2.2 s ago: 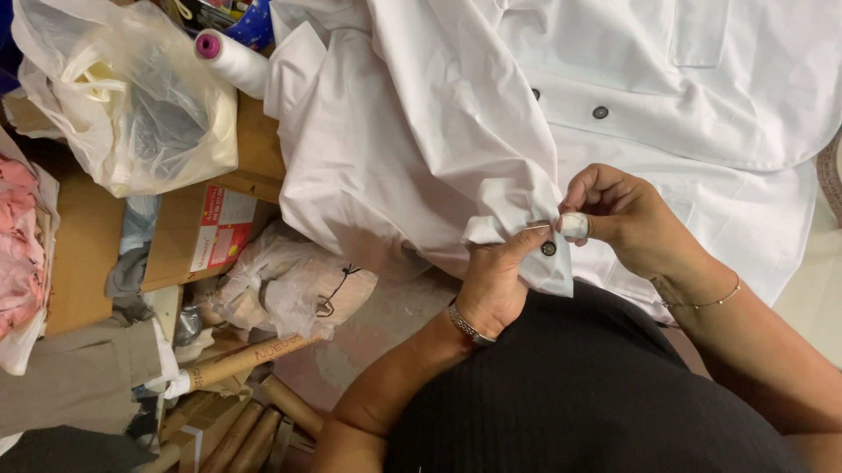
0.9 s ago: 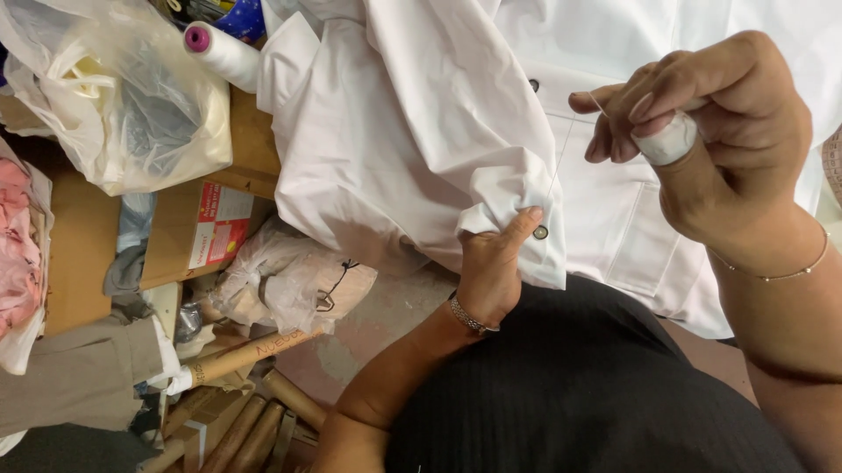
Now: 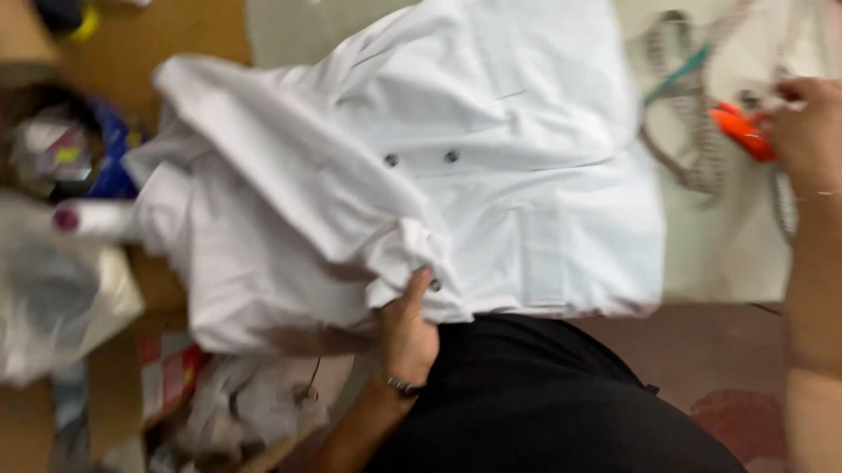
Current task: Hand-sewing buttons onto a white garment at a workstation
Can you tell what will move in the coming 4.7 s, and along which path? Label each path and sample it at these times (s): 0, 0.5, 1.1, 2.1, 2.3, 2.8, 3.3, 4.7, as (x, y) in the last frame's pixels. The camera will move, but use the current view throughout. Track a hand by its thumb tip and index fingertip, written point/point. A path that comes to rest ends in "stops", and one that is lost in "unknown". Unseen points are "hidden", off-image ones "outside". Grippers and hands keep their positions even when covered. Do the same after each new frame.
white jacket with dark buttons: (395, 184) (478, 159) (465, 166) stops
small dark round button: (750, 99) hidden hidden (463, 258) (462, 259) (466, 249) (474, 250) hidden
left hand: (427, 282)/(432, 271) (488, 259)/(466, 235) (496, 253)/(473, 226) (483, 258)/(465, 243) (481, 258)/(465, 245) (486, 255)/(472, 238) (493, 257)/(479, 238) (491, 234)/(480, 225)
right hand: (770, 120)/(775, 87) (709, 125)/(713, 117) (498, 232)/(505, 232) (501, 147)/(506, 154) (512, 144)/(510, 150) (504, 229)/(501, 229) (501, 238)/(496, 237) (501, 221)/(493, 223)

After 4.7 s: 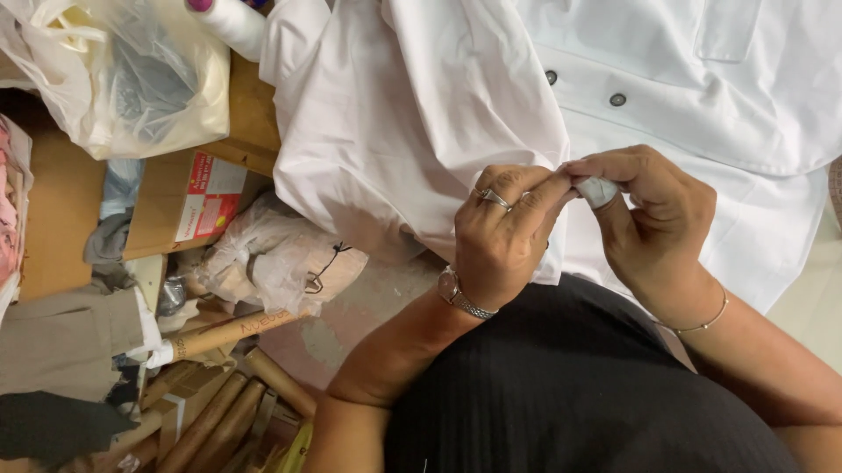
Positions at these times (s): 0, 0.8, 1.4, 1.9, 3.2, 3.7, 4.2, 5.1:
white jacket with dark buttons: (551, 108) (551, 108) (551, 108) (551, 108) (551, 108) (551, 108) (551, 108) (549, 129)
sewing needle with white thread: hidden (573, 166) (542, 155) (595, 118) (559, 172) (577, 171) (650, 231) (681, 249)
small dark round button: hidden (559, 168) (496, 163) (510, 168) (553, 177) (563, 179) (544, 234) (540, 259)
left hand: (573, 182)/(569, 168) (566, 185)/(554, 160) (505, 174)/(492, 151) (516, 182)/(508, 157) (555, 183)/(550, 165) (563, 183)/(566, 175) (480, 298)/(482, 300) (539, 266)/(530, 254)
right hand: (589, 170)/(577, 172) (609, 168)/(596, 153) (561, 160)/(557, 148) (621, 132)/(604, 141) (558, 185)/(564, 164) (593, 159)/(582, 162) (724, 246)/(699, 292) (790, 244)/(751, 237)

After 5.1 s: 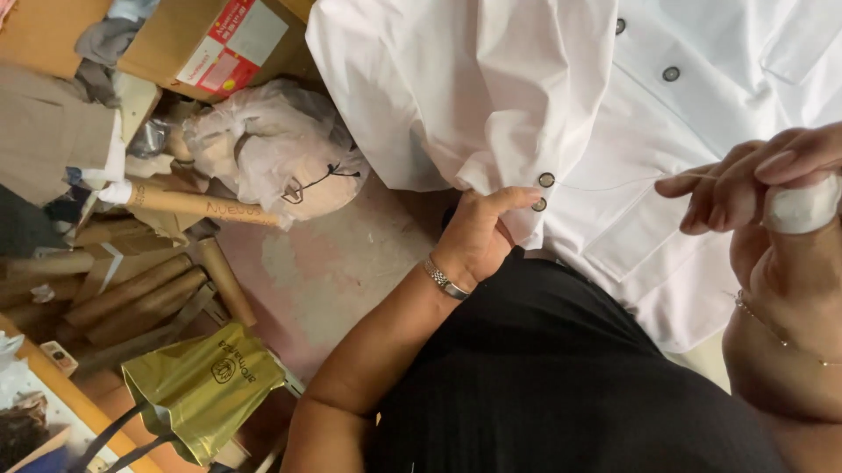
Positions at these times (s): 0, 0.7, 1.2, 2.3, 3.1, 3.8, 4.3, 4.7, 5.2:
white jacket with dark buttons: (605, 63) (596, 46) (595, 43) (594, 52) (598, 48) (594, 51) stops
sewing needle with white thread: (697, 176) hidden hidden (566, 141) hidden hidden (525, 185) (520, 182) (514, 183)
small dark round button: (546, 180) (539, 166) (537, 162) (533, 172) (534, 165) (516, 172) (510, 179) stops
left hand: (540, 193)/(536, 180) (537, 166)/(523, 144) (530, 162)/(528, 157) (522, 169)/(521, 166) (528, 167)/(524, 164) (515, 174)/(510, 182) (510, 181)/(503, 174) (509, 183)/(504, 178) (504, 183)/(498, 191)
right hand: (809, 182)/(771, 176) (814, 73)/(789, 69) (549, 185)/(552, 161) (546, 179)/(537, 159) (542, 184)/(537, 154) (618, 156)/(624, 157) (556, 191)/(537, 184) (554, 194)/(527, 180) (546, 200)/(521, 182)

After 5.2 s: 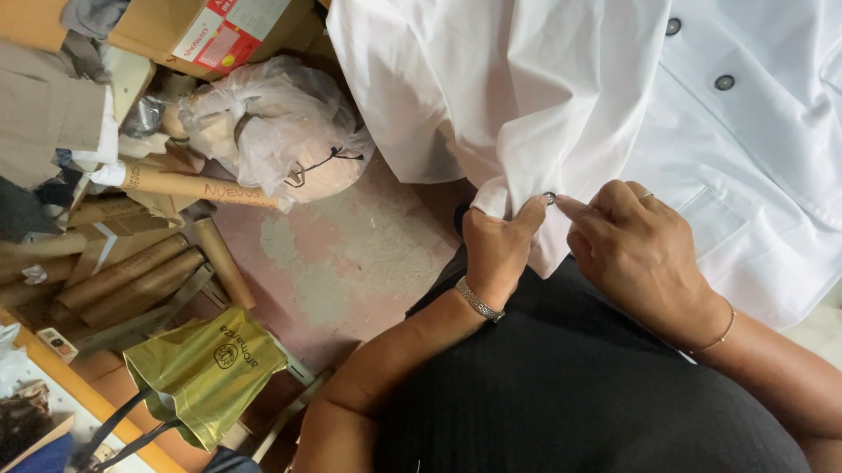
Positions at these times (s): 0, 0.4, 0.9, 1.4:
right hand: (587, 217)/(562, 197) (590, 213)/(566, 202) (585, 210)/(562, 199) (574, 200)/(567, 199)

